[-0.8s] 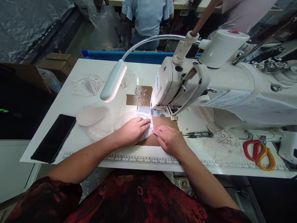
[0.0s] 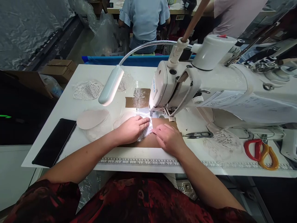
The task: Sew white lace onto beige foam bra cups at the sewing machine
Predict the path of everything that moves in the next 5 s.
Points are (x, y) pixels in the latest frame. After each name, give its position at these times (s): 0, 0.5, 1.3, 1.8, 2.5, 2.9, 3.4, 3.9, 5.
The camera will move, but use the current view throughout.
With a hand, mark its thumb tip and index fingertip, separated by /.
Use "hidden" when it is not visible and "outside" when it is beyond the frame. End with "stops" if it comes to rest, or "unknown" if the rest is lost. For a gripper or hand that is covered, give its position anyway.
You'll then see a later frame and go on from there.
beige foam bra cup with white lace: (135, 125) (134, 114) (135, 110) (135, 126) (136, 127) (136, 127) (136, 127) (136, 126) (138, 121)
left hand: (141, 130)/(150, 123) (141, 120)/(149, 116) (141, 117)/(150, 114) (145, 121)/(145, 119) (149, 124)/(150, 118) (148, 125)/(150, 122) (147, 127)/(149, 124) (148, 125)/(150, 122) (147, 124)/(150, 121)
right hand: (157, 133)/(152, 133) (157, 128)/(152, 125) (159, 126)/(150, 120) (159, 126)/(151, 120) (156, 127)/(151, 124) (152, 133)/(148, 131) (157, 127)/(150, 123) (157, 126)/(151, 121) (156, 125)/(151, 120)

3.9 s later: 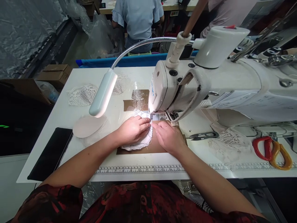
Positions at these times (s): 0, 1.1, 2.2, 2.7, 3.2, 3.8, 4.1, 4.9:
beige foam bra cup with white lace: (136, 131) (138, 125) (136, 119) (137, 119) (137, 118) (138, 117) stops
left hand: (149, 130)/(151, 126) (148, 129)/(151, 124) (147, 132)/(151, 125) (146, 131)/(151, 126) (148, 132)/(151, 125) (147, 131)/(145, 130) (147, 130)/(145, 129) (148, 131)/(149, 129)
right hand: (158, 130)/(152, 124) (157, 129)/(151, 123) (158, 127)/(153, 121) (158, 129)/(151, 124) (157, 128)/(151, 122) (159, 131)/(152, 128) (159, 133)/(151, 131) (158, 130)/(151, 127)

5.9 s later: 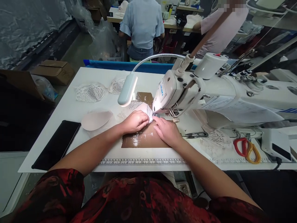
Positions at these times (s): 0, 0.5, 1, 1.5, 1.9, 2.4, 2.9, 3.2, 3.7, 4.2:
beige foam bra cup with white lace: (139, 111) (139, 111) (139, 112) (139, 109) (135, 105) (129, 104) stops
beige foam bra cup with white lace: (97, 121) (97, 121) (97, 121) (97, 121) (97, 121) (95, 122) (121, 153) (148, 135) stops
left hand: (149, 122)/(147, 125) (147, 124)/(147, 124) (151, 128)/(152, 125) (149, 122)/(150, 119) (143, 114)/(145, 110) (106, 106)/(100, 107) (123, 140)/(123, 133) (147, 126)/(150, 120) (150, 118)/(151, 117) (150, 130)/(153, 121)
right hand: (155, 126)/(152, 118) (155, 123)/(152, 124) (159, 128)/(153, 125) (159, 127)/(152, 121) (159, 126)/(152, 122) (159, 126)/(153, 123) (159, 126)/(153, 125) (158, 134)/(157, 137) (158, 129)/(154, 127) (157, 127)/(154, 123)

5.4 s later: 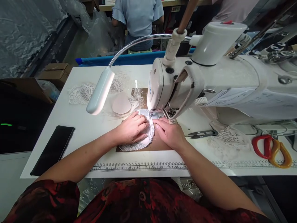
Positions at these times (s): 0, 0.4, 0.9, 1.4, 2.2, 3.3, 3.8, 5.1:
beige foam bra cup with white lace: (137, 131) (137, 130) (135, 126) (136, 125) (136, 122) (135, 118) stops
left hand: (147, 134)/(149, 126) (146, 132)/(149, 125) (143, 126)/(147, 121) (144, 130)/(153, 126) (143, 126)/(151, 121) (145, 129)/(149, 123) stops

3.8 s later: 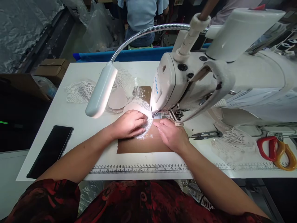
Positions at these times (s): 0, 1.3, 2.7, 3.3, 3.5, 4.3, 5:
beige foam bra cup with white lace: (137, 118) (137, 117) (136, 117) (136, 117) (136, 117) (136, 115) (135, 112)
left hand: (145, 128)/(147, 124) (147, 129)/(152, 122) (143, 133)/(150, 134) (143, 134)/(150, 134) (147, 132)/(151, 128) (149, 126)/(152, 120) (146, 121)/(151, 117)
right hand: (160, 128)/(153, 124) (162, 127)/(152, 121) (161, 135)/(152, 135) (161, 136)/(151, 135) (160, 136)/(152, 135) (162, 134)/(153, 133) (162, 126)/(152, 120)

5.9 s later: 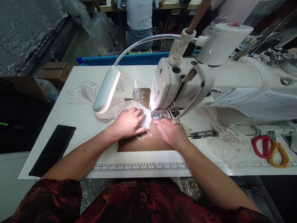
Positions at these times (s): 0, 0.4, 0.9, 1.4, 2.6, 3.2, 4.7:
beige foam bra cup with white lace: (134, 114) (133, 114) (134, 114) (137, 118) stops
right hand: (161, 126)/(154, 122) (160, 127)/(154, 123) (158, 127)/(152, 121) (154, 127)/(153, 131) (154, 125)/(155, 132) (154, 126)/(154, 131) (155, 132)/(152, 132)

